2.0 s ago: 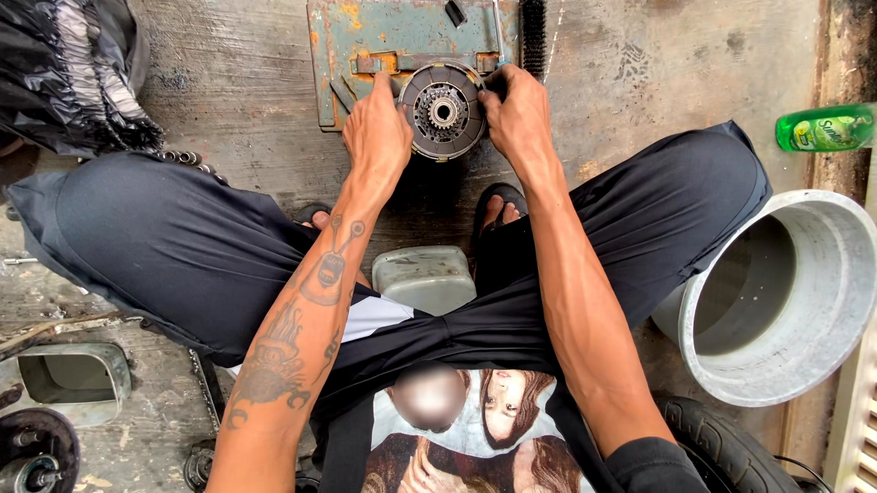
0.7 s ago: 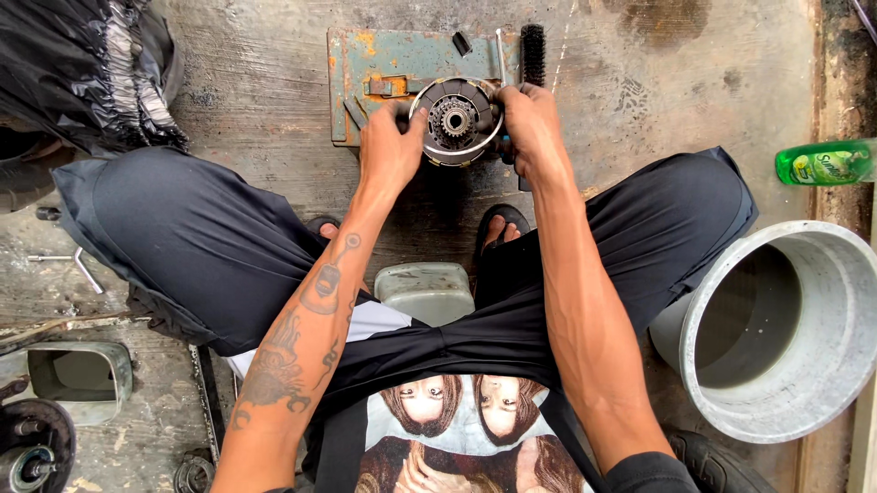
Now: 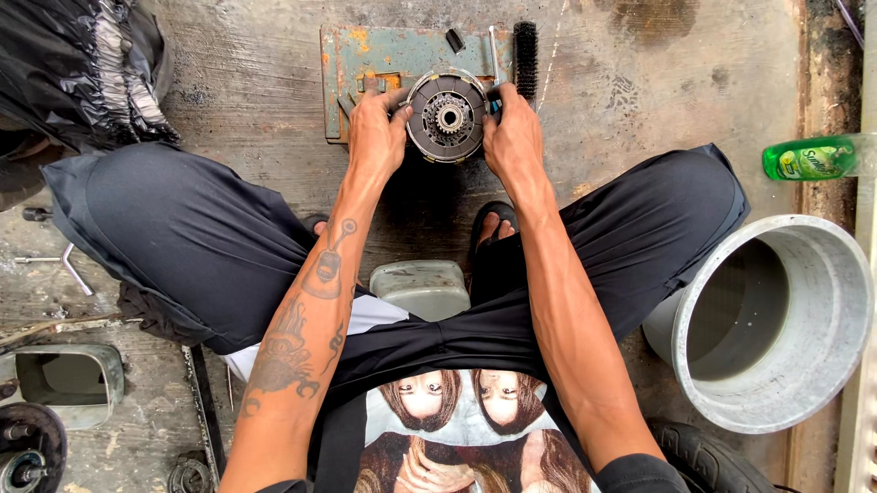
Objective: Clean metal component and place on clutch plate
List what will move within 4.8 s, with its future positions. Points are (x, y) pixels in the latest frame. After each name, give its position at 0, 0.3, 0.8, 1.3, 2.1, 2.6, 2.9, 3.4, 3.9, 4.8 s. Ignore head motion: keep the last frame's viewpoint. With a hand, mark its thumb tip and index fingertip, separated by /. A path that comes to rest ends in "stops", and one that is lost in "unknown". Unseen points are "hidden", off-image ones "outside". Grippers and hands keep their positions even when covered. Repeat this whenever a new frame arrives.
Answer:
round metal clutch assembly with center gear: (448, 118) (447, 117) (448, 116) (448, 115) (440, 116) (434, 99) (445, 75) stops
thin metal snap ring: (448, 112) (447, 112) (447, 112) (444, 86) (403, 34) (344, 29) (375, 19) stops
left hand: (409, 108)/(407, 86) (411, 109)/(410, 86) (409, 109)/(406, 89) (406, 77)/(414, 81) (374, 51)/(385, 58) (335, 41)/(347, 53) (403, 55)/(394, 69) (417, 65)/(389, 71) (433, 75)/(415, 49) (420, 77)/(396, 72)
right hand: (493, 119)/(492, 98) (433, 167)/(492, 93) (433, 167)/(490, 100) (424, 144)/(493, 63) (418, 160)/(459, 80) (413, 140)/(455, 46) (430, 119)/(454, 30) (431, 124)/(453, 20) (436, 121)/(466, 19) (426, 128)/(473, 20)

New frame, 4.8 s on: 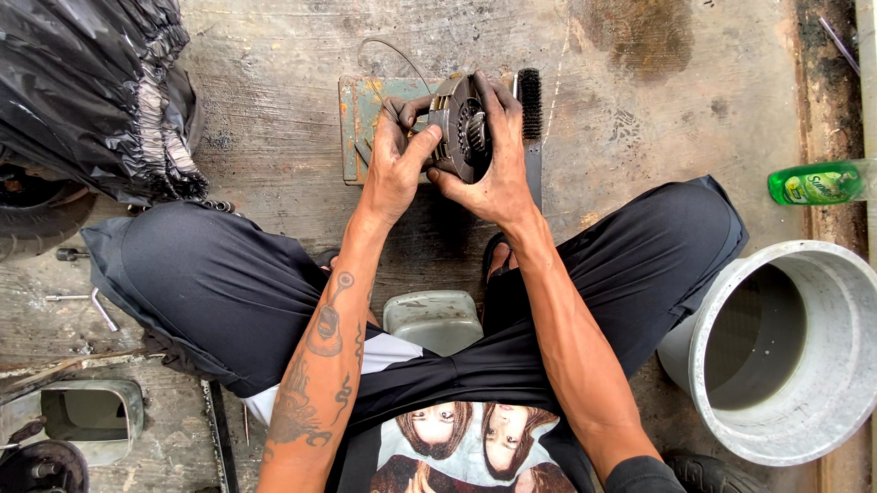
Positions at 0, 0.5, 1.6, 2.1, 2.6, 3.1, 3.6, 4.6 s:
round metal clutch assembly with center gear: (460, 129) (466, 125) (469, 120) (468, 122) (452, 129) (434, 149) (440, 150) (446, 151)
thin metal snap ring: (395, 78) (381, 73) (376, 70) (372, 76) (366, 86) (339, 83) (417, 66) (451, 146)
left hand: (434, 129)/(412, 126) (448, 131)/(417, 123) (449, 130)/(416, 121) (447, 130)/(416, 123) (402, 123)/(404, 111) (372, 112)/(363, 123) (391, 101)/(399, 87) (421, 136)/(425, 129)
right hand: (439, 173)/(482, 78) (457, 170)/(477, 76) (466, 169)/(476, 72) (457, 170)/(477, 73) (431, 174)/(473, 81) (416, 189)/(439, 103) (407, 184)/(475, 87) (417, 195)/(476, 109)

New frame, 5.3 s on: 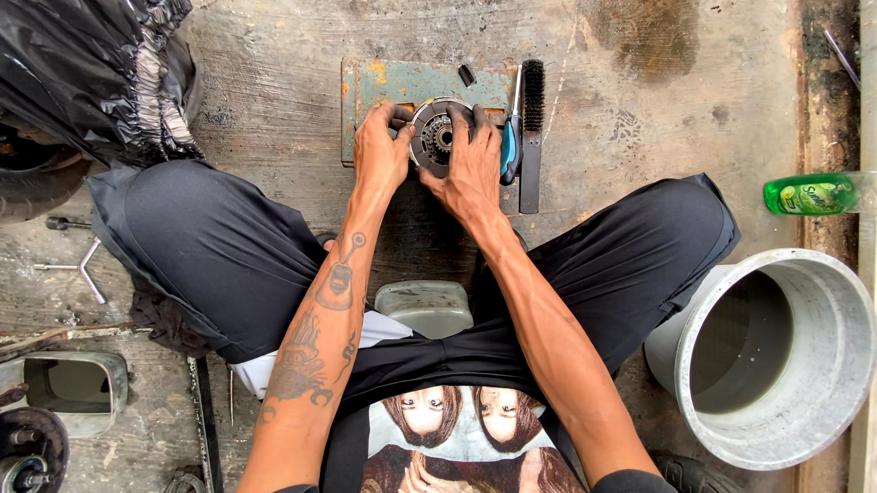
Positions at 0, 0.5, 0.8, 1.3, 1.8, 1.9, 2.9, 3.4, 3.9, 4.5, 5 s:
left hand: (410, 129)/(412, 118) (412, 128)/(409, 120) (411, 120)/(408, 119) (410, 124)/(409, 119) (412, 122)/(409, 120) (411, 123)/(408, 121) (409, 145)/(402, 127) (415, 145)/(400, 134) (437, 161)/(384, 106) (432, 166)/(395, 114) (445, 174)/(421, 92)
right hand: (422, 171)/(451, 107) (424, 173)/(452, 110) (423, 171)/(459, 100) (475, 131)/(488, 100) (485, 133)/(486, 114) (484, 136)/(486, 117) (485, 142)/(490, 118) (464, 175)/(480, 127) (459, 168)/(487, 110) (459, 170)/(493, 111) (483, 141)/(487, 125)

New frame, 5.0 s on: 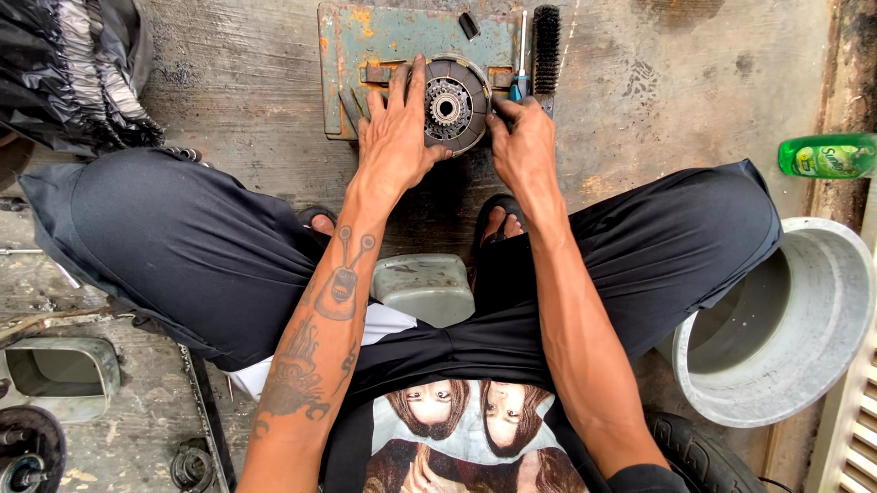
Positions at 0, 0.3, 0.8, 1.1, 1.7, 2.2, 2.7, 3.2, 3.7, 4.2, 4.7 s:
left hand: (447, 152)/(418, 56) (453, 153)/(414, 57) (490, 123)/(411, 54) (495, 117)/(416, 50) (485, 123)/(430, 54) (485, 128)/(427, 55) (483, 126)/(419, 59) (477, 131)/(425, 58) (465, 125)/(423, 61) (447, 136)/(394, 83) (445, 139)/(395, 81)
right hand: (491, 114)/(495, 93) (481, 126)/(482, 104) (490, 110)/(480, 102) (489, 90)/(512, 120) (480, 96)/(494, 129) (477, 93)/(492, 82) (476, 84)/(479, 85) (463, 75)/(470, 71) (463, 76)/(464, 68) (446, 81)/(428, 60) (447, 75)/(436, 36)

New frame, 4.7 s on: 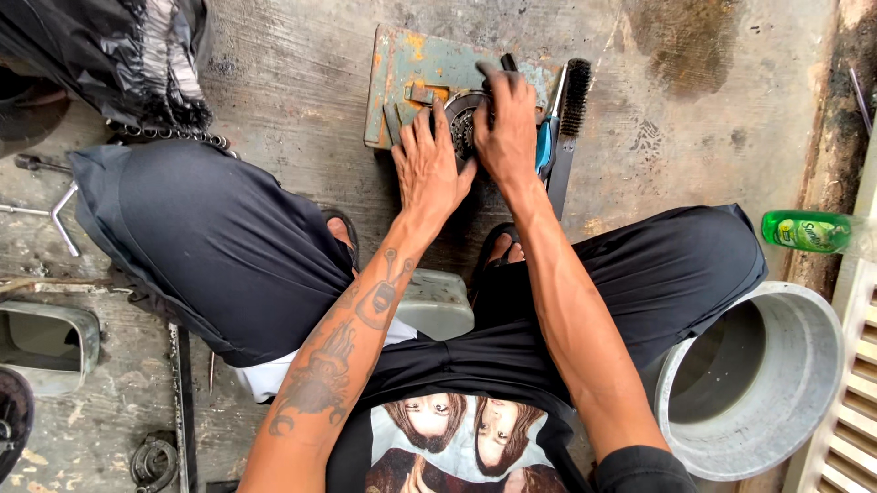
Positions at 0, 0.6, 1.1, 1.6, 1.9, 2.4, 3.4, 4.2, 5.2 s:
left hand: (473, 159)/(437, 100) (435, 123)/(433, 115) (439, 125)/(432, 112) (436, 129)/(433, 119) (434, 128)/(428, 106) (439, 128)/(441, 102) (442, 126)/(437, 104) stops
right hand: (484, 102)/(481, 66) (469, 124)/(460, 93) (459, 122)/(455, 99) (460, 122)/(448, 108) (458, 121)/(448, 105) (466, 109)/(476, 71) (469, 100)/(468, 92) (477, 96)/(479, 83) (550, 74)/(540, 64)

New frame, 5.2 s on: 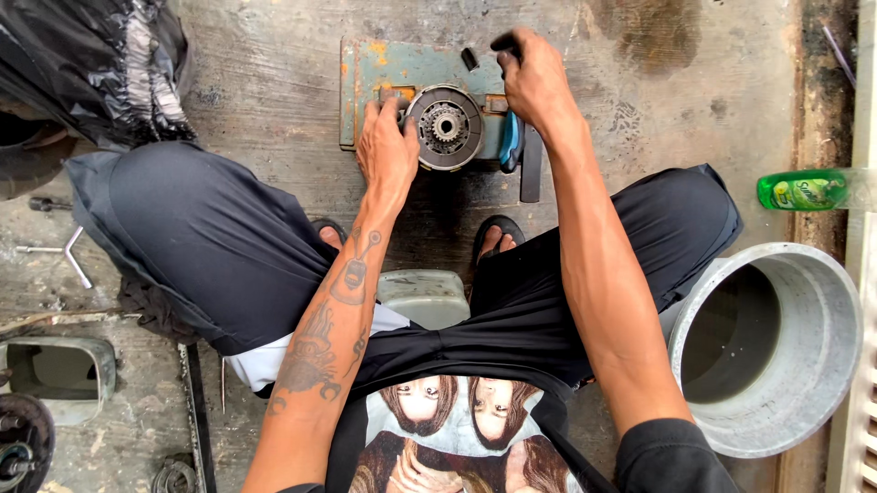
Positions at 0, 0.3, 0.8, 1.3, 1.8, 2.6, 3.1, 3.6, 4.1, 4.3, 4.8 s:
round metal clutch assembly with center gear: (445, 127) (443, 125) (443, 126) (444, 122) (444, 123) (437, 125) (422, 104) (414, 112) (397, 108) stops
left hand: (409, 117)/(405, 105) (407, 112)/(401, 111) (407, 122)/(391, 125) (403, 122)/(397, 123) (341, 92)/(355, 96) (382, 100)/(394, 106) (375, 62)/(442, 66) (384, 76)/(420, 72) (348, 55)/(415, 60) (362, 58)/(415, 70) (353, 59)/(411, 60)
right hand: (500, 56)/(490, 49) (480, 129)/(492, 114) (482, 119)/(487, 103) (432, 159)/(434, 158) (433, 167)/(438, 160) (415, 167)/(439, 79) (387, 148)/(440, 42) (417, 111)/(436, 119) (420, 135)/(410, 81) (412, 120)/(428, 103) (411, 114)/(424, 106)

